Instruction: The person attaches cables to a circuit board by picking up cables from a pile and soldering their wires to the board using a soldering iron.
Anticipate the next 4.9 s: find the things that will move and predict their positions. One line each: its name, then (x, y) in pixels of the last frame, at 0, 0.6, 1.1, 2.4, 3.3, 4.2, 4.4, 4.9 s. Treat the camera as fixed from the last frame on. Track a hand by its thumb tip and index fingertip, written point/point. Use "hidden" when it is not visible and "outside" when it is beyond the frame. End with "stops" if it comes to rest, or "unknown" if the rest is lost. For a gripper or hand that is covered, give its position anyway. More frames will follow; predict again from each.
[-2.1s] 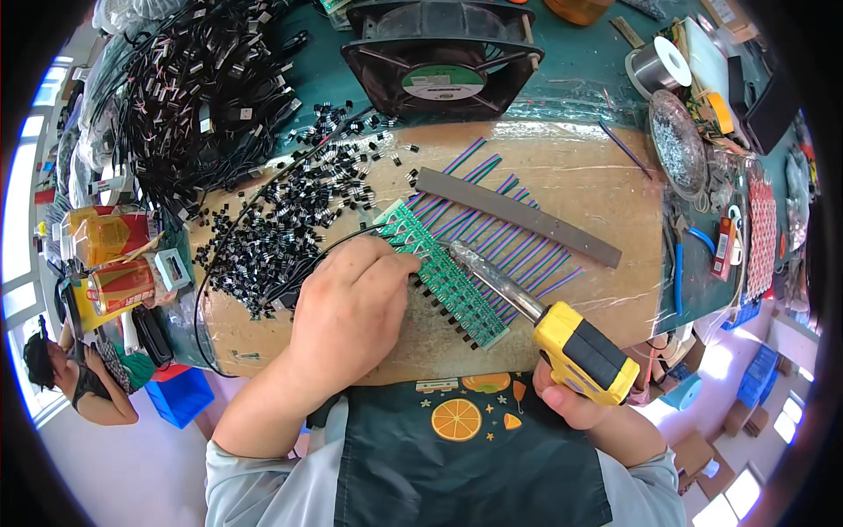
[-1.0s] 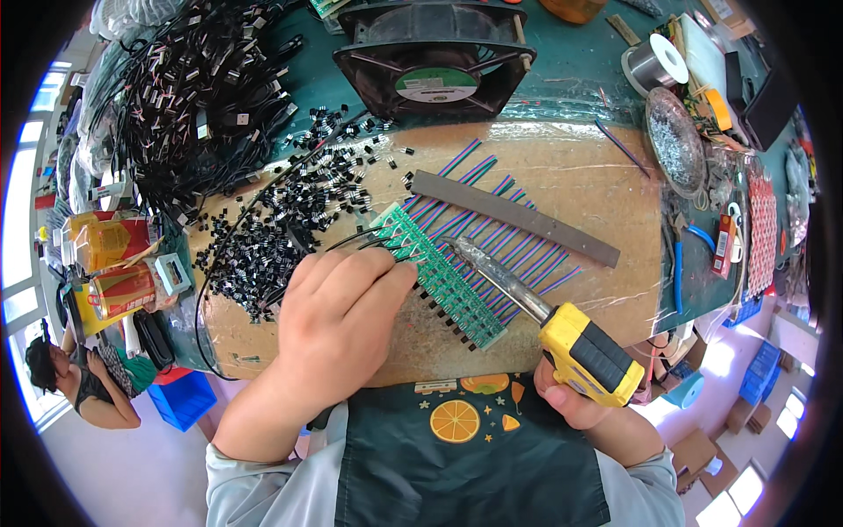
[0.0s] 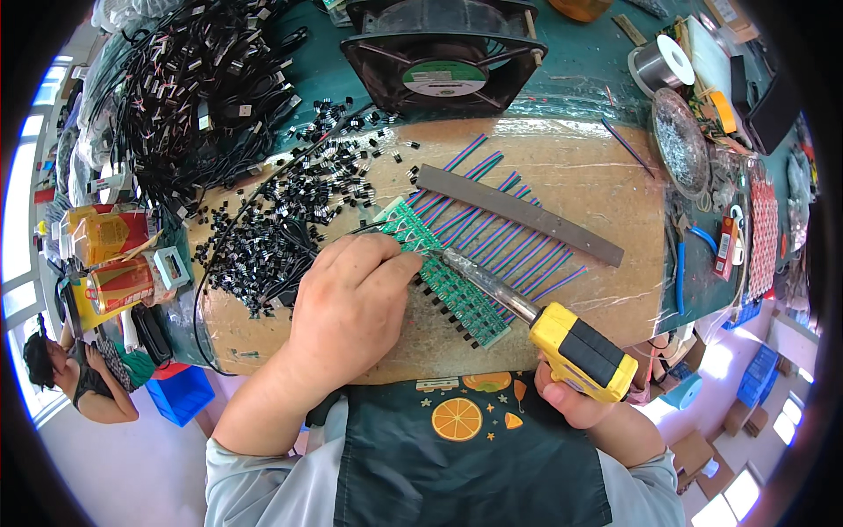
yellow soldering gun: (564, 339) (577, 339) (576, 347) (579, 344) (589, 326) (598, 317) stops
coiled black USB cable: hidden hidden hidden hidden (380, 300) (325, 322) stops
coiled black USB cable: hidden hidden hidden hidden hidden (122, 273) (293, 301) (391, 275)
left hand: (397, 276)/(415, 260) (398, 275)/(414, 260) (401, 278)/(418, 264) (402, 286)/(423, 268) (361, 335)/(368, 316) (148, 293)/(78, 235) (293, 322)/(273, 285) (404, 279)/(393, 257)
right hand: (536, 390)/(543, 376) (545, 390)/(544, 383) (543, 399)/(553, 392) (544, 393)/(549, 391) (551, 392)/(550, 335) (566, 384)/(558, 323) (572, 378)/(565, 321) (560, 389)/(558, 325)

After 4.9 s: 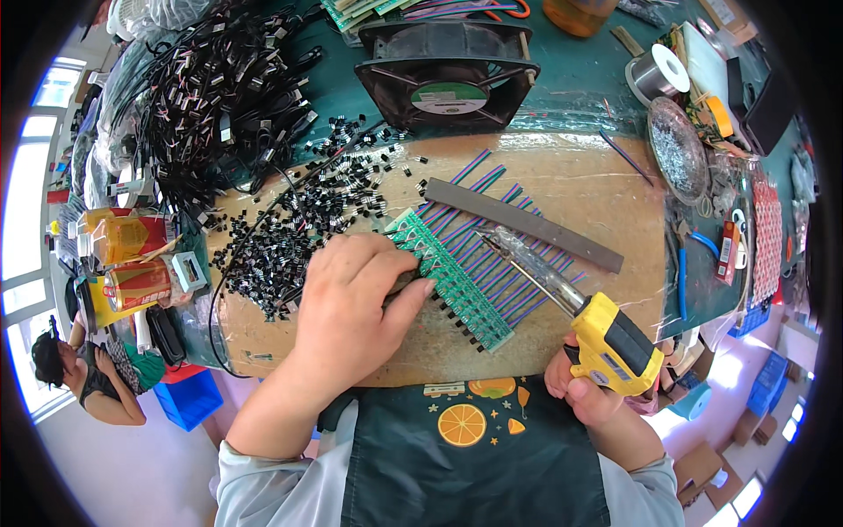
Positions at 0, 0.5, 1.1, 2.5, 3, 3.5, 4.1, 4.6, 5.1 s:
yellow soldering gun: (602, 327) (541, 316) (513, 342) (570, 358) (567, 354) (578, 356) (730, 264) (574, 365) (571, 360)
coiled black USB cable: (402, 281) (475, 363) (363, 350) (441, 273) (442, 271) (440, 273) (439, 274) hidden hidden
left hand: (414, 285)/(405, 264) (443, 377)/(467, 353) (461, 408)/(474, 393) (420, 293)/(434, 277) (419, 293)/(434, 278) unknown
right hand: (563, 393)/(562, 331) (498, 397)/(501, 338) (488, 405)/(489, 346) (543, 403)/(544, 381) (540, 401)/(543, 387) (548, 404)/(561, 400) (703, 311)/(710, 273) (542, 413)/(551, 409) (543, 407)/(551, 401)

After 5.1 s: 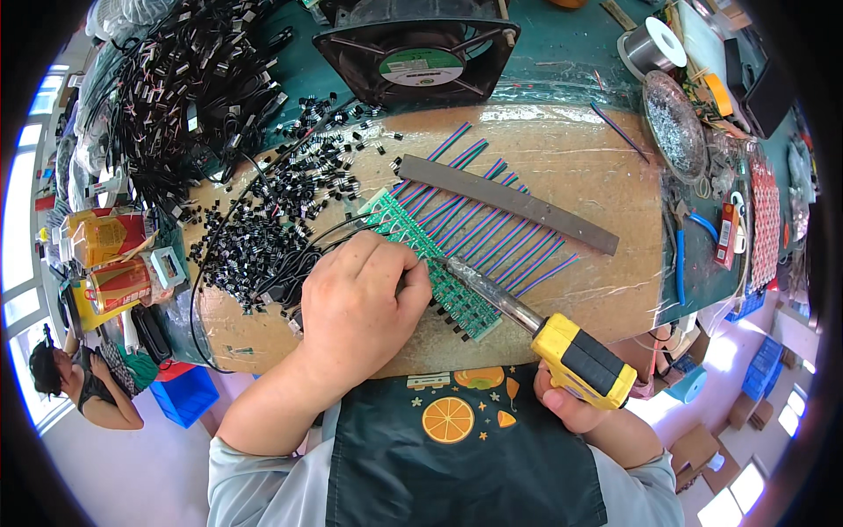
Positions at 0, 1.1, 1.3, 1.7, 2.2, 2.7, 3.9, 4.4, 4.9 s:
yellow soldering gun: (564, 347) (607, 316) (607, 315) (603, 317) (528, 301) (491, 311) (570, 360) (563, 352) (572, 355)
coiled black USB cable: hidden (422, 264) (336, 338) stops
coiled black USB cable: hidden hidden hidden (170, 168) (460, 358) (469, 367) (430, 266) stops
left hand: (412, 265)/(406, 270) (408, 271)/(406, 265) (300, 215)/(311, 192) (145, 179)/(142, 163) (426, 360)/(445, 346) (446, 371)/(467, 356) (406, 289)/(420, 273) stops
right hand: (535, 396)/(543, 390) (567, 379)/(565, 322) (574, 379)/(567, 318) (566, 378)/(564, 319) (499, 379)/(504, 331) (480, 386)/(486, 315) (541, 403)/(537, 373) (537, 397)/(533, 366) (541, 399)/(541, 383)

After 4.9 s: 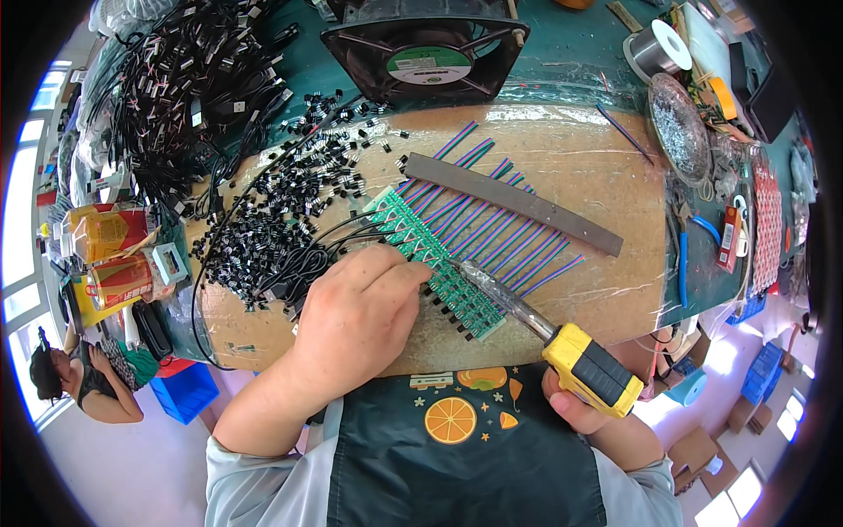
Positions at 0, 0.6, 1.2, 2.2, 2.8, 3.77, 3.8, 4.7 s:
yellow soldering gun: (574, 356) (577, 358) (569, 357) (622, 322) (620, 317) (617, 317) (618, 317) (530, 320)
coiled black USB cable: (433, 263) hidden hidden (357, 356) stops
coiled black USB cable: hidden hidden hidden hidden (213, 147) (438, 300) (442, 296) (496, 374)
left hand: (407, 285)/(423, 271) (423, 276)/(418, 273) (421, 273)/(419, 276) (395, 259)/(383, 253) (223, 154)/(216, 131) (444, 318)/(428, 293) (452, 310)/(433, 285) (478, 393)/(491, 374)
right hand: (542, 399)/(543, 383) (546, 399)/(552, 395) (540, 399)/(538, 372) (586, 379)/(585, 318) (580, 374)/(579, 314) (577, 376)/(579, 316) (577, 376)/(578, 316) (495, 402)/(509, 325)

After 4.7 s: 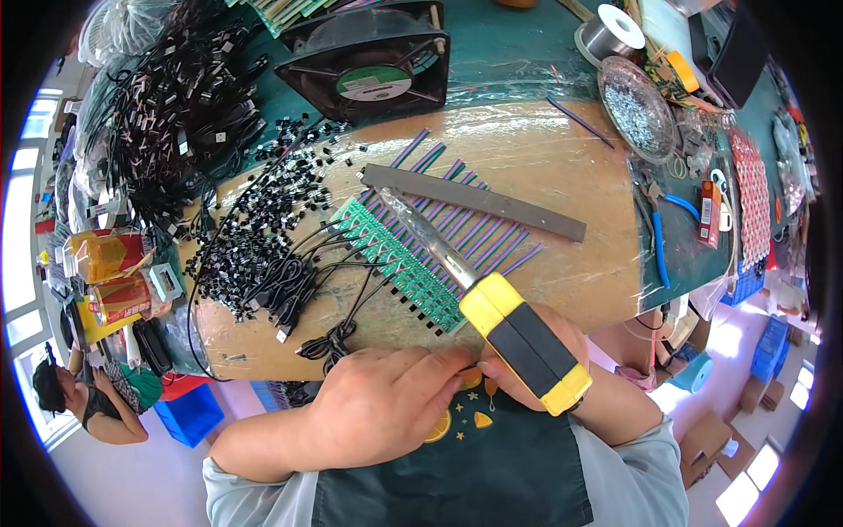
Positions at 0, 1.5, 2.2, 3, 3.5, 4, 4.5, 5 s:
yellow soldering gun: (499, 312) (550, 343) (548, 353) (555, 351) (562, 352) (557, 353) stops
coiled black USB cable: (468, 366) (402, 272) (408, 275) (406, 274) (406, 272) (352, 313) (300, 352) (303, 351)
left hand: (452, 386)/(460, 366) (386, 289)/(390, 279) (392, 297)/(403, 280) (393, 298)/(404, 280) (393, 295)/(398, 280) (394, 293)/(404, 279) (392, 301)/(406, 282) (395, 304)/(410, 282)
right hand: (473, 396)/(477, 318) (516, 396)/(521, 384) (526, 395)/(522, 360) (529, 394)/(535, 387) (531, 396)/(545, 393) (531, 395)/(541, 388) (530, 395)/(526, 375) (529, 394)/(534, 383)

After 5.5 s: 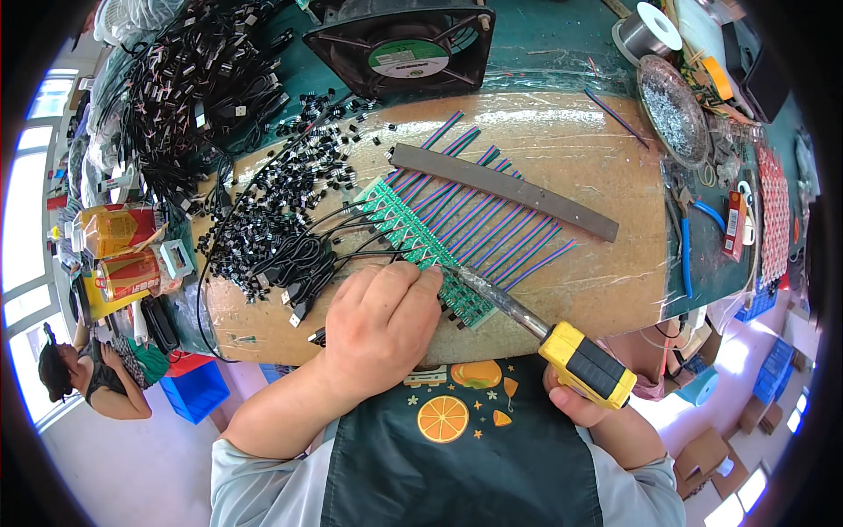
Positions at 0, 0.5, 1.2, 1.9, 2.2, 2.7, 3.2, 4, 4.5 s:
yellow soldering gun: (569, 353) (574, 356) (619, 318) (610, 323) (560, 295) (536, 291) (486, 350) (575, 342) (578, 354)
coiled black USB cable: (320, 336) (320, 337) (353, 320) (353, 320) (353, 320) (353, 320) (353, 320) hidden hidden
coiled black USB cable: hidden hidden hidden (285, 315) (457, 349) (464, 368) (453, 329) (434, 268) (436, 276)
left hand: (418, 293)/(436, 271) (417, 292)/(437, 272) (259, 172)/(246, 161) (322, 294)/(314, 296) (410, 376)/(417, 380) (416, 393)/(432, 382) (462, 402)/(476, 379) (415, 288)/(426, 274) (421, 289)/(423, 277)
right hand: (544, 394)/(547, 382) (546, 397)/(558, 393) (578, 366)/(579, 350) (564, 369)/(569, 364) (515, 371)/(517, 327) (500, 378)/(499, 342) (484, 409)/(474, 344) (542, 397)/(553, 387) (544, 398)/(558, 394)

